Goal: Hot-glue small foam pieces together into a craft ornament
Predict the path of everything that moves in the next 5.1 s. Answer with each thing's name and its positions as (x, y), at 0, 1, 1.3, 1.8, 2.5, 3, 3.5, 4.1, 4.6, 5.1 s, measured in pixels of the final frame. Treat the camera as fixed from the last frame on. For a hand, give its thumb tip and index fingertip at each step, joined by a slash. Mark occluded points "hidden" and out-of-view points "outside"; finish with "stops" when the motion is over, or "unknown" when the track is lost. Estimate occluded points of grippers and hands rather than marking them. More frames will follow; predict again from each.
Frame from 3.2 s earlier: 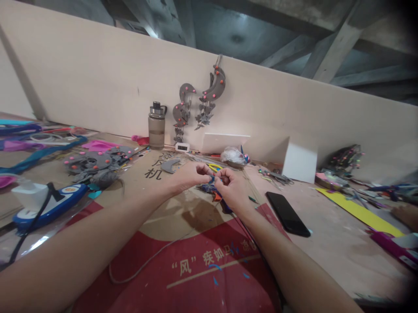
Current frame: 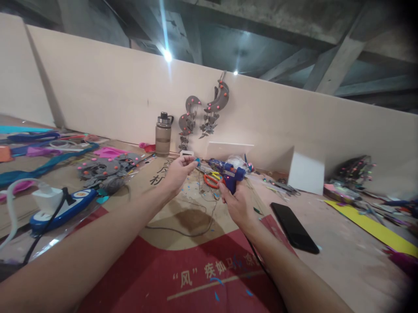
small blue foam piece on a grey cord: (198, 161) (200, 166) (199, 165) (200, 166) (199, 165) (200, 166) (198, 165) (202, 163) (211, 180) (216, 180)
blue hot glue gun: (229, 175) (224, 176) (224, 176) (224, 177) (223, 176) (223, 177) (232, 176) (225, 197) (217, 198) (217, 198)
left hand: (199, 162)/(196, 160) (203, 168)/(201, 166) (201, 167)/(199, 166) (201, 167)/(200, 167) (200, 167)/(200, 166) (201, 168)/(200, 167) (200, 166)/(198, 163) (202, 163)/(200, 162) (209, 178)/(210, 178) (214, 180)/(212, 180)
right hand: (221, 183)/(221, 181) (219, 185)/(219, 178) (218, 185)/(218, 179) (218, 186)/(218, 179) (218, 186)/(218, 178) (219, 185)/(219, 180) (225, 186)/(224, 185) (224, 200)/(236, 210) (211, 188)/(216, 179) (221, 181)/(220, 185)

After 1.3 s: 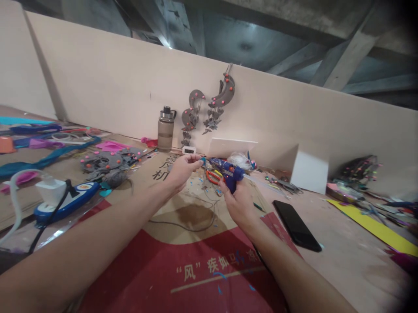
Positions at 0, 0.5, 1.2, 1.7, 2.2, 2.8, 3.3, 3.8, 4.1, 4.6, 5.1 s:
small blue foam piece on a grey cord: (203, 161) (204, 161) (203, 160) (204, 161) (202, 160) (207, 158) (215, 175) (220, 176) (222, 179) (223, 181) (219, 184)
blue hot glue gun: (229, 172) (230, 172) (229, 171) (230, 173) (238, 172) (229, 193) (224, 194) stops
left hand: (205, 163)/(203, 161) (205, 163)/(204, 162) (204, 162)/(204, 161) (205, 163)/(204, 162) (204, 161)/(202, 158) (207, 159)/(205, 157) (213, 174)/(214, 173) (218, 176)/(217, 176) (220, 178)/(218, 178) (221, 181)/(221, 177) (216, 182)/(219, 183)
right hand: (223, 181)/(222, 175) (223, 181)/(223, 174) (222, 182)/(223, 174) (223, 181)/(223, 176) (230, 182)/(228, 181) (227, 197)/(239, 206) (215, 184)/(220, 175) (226, 177)/(224, 181) (226, 177)/(223, 178) (226, 178)/(225, 183) (222, 182)/(220, 184)

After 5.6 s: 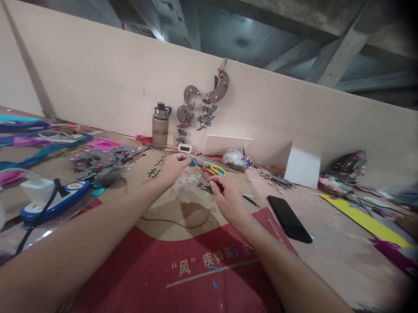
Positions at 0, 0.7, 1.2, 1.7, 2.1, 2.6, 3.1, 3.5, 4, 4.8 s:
small blue foam piece on a grey cord: (192, 163) (184, 149) (188, 154) (197, 160) (200, 162) (200, 162) (200, 162) (199, 162) (194, 157) (211, 174)
blue hot glue gun: (209, 187) (225, 194) (229, 167) (225, 168) (222, 168) (222, 168) (222, 169) (221, 170) (227, 173) (218, 191)
left hand: (191, 161)/(192, 163) (182, 149)/(180, 152) (186, 152)/(186, 156) (195, 157)/(194, 161) (198, 159)/(198, 162) (198, 160)/(198, 162) (198, 160)/(198, 163) (198, 160)/(197, 164) (192, 155)/(192, 160) (209, 173)/(211, 174)
right hand: (213, 182)/(207, 183) (224, 199)/(234, 202) (225, 180)/(222, 173) (219, 178)/(218, 172) (217, 179)/(216, 169) (217, 179)/(216, 170) (217, 180)/(216, 170) (216, 180)/(216, 169) (224, 184)/(221, 185) (211, 177)/(219, 175)

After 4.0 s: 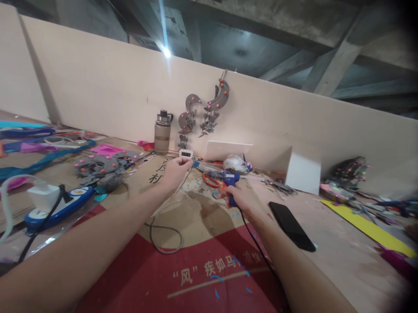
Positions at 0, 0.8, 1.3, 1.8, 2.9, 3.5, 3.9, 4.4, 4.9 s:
small blue foam piece on a grey cord: (196, 163) (213, 180) (215, 179) (217, 182) (216, 181) (217, 183) stops
blue hot glue gun: (229, 179) (220, 198) stops
left hand: (194, 162)/(194, 166) (211, 179)/(213, 180) (211, 178)/(213, 179) (216, 180)/(217, 183) (213, 180)/(215, 182) (214, 181)/(215, 184) (216, 181)/(214, 185) (206, 169)/(205, 179) (215, 183)/(215, 185)
right hand: (225, 190)/(222, 191) (213, 184)/(221, 181) unknown

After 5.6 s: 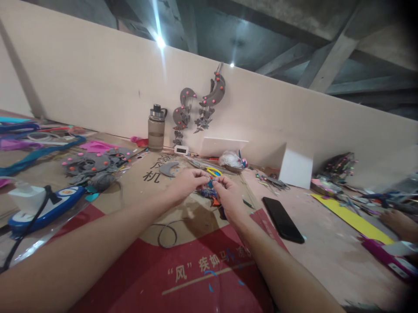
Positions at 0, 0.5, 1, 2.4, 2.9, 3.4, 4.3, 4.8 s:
small blue foam piece on a grey cord: (210, 183) (212, 185) (211, 179) (180, 153) (180, 158) (184, 161) (188, 162) (188, 162)
blue hot glue gun: (212, 195) (212, 195) (212, 195) (225, 180) (232, 129) (213, 170) stops
left hand: (210, 180)/(210, 183) (213, 177)/(213, 179) (210, 179)/(209, 182) (179, 153)/(178, 156) (181, 157)/(180, 162) (184, 161)/(184, 165) (188, 164)/(187, 165) (189, 164)/(188, 166)
right hand: (212, 181)/(214, 184) (215, 180)/(216, 184) (212, 179)/(212, 181) (220, 193)/(221, 190) (215, 151)/(220, 140) (206, 179)/(207, 172) stops

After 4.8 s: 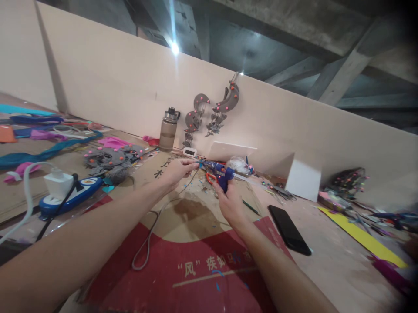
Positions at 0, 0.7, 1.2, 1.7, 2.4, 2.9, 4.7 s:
small blue foam piece on a grey cord: (201, 163) (201, 163) (201, 162) (201, 162) (200, 161) (200, 161) (216, 179)
blue hot glue gun: (222, 173) (224, 174) (225, 174) (225, 174) (225, 174) (224, 174) (215, 197)
left hand: (201, 165)/(199, 167) (201, 164)/(199, 166) (201, 164)/(200, 165) (201, 164)/(200, 165) (201, 164)/(199, 165) (200, 164)/(198, 166) (216, 179)/(217, 179)

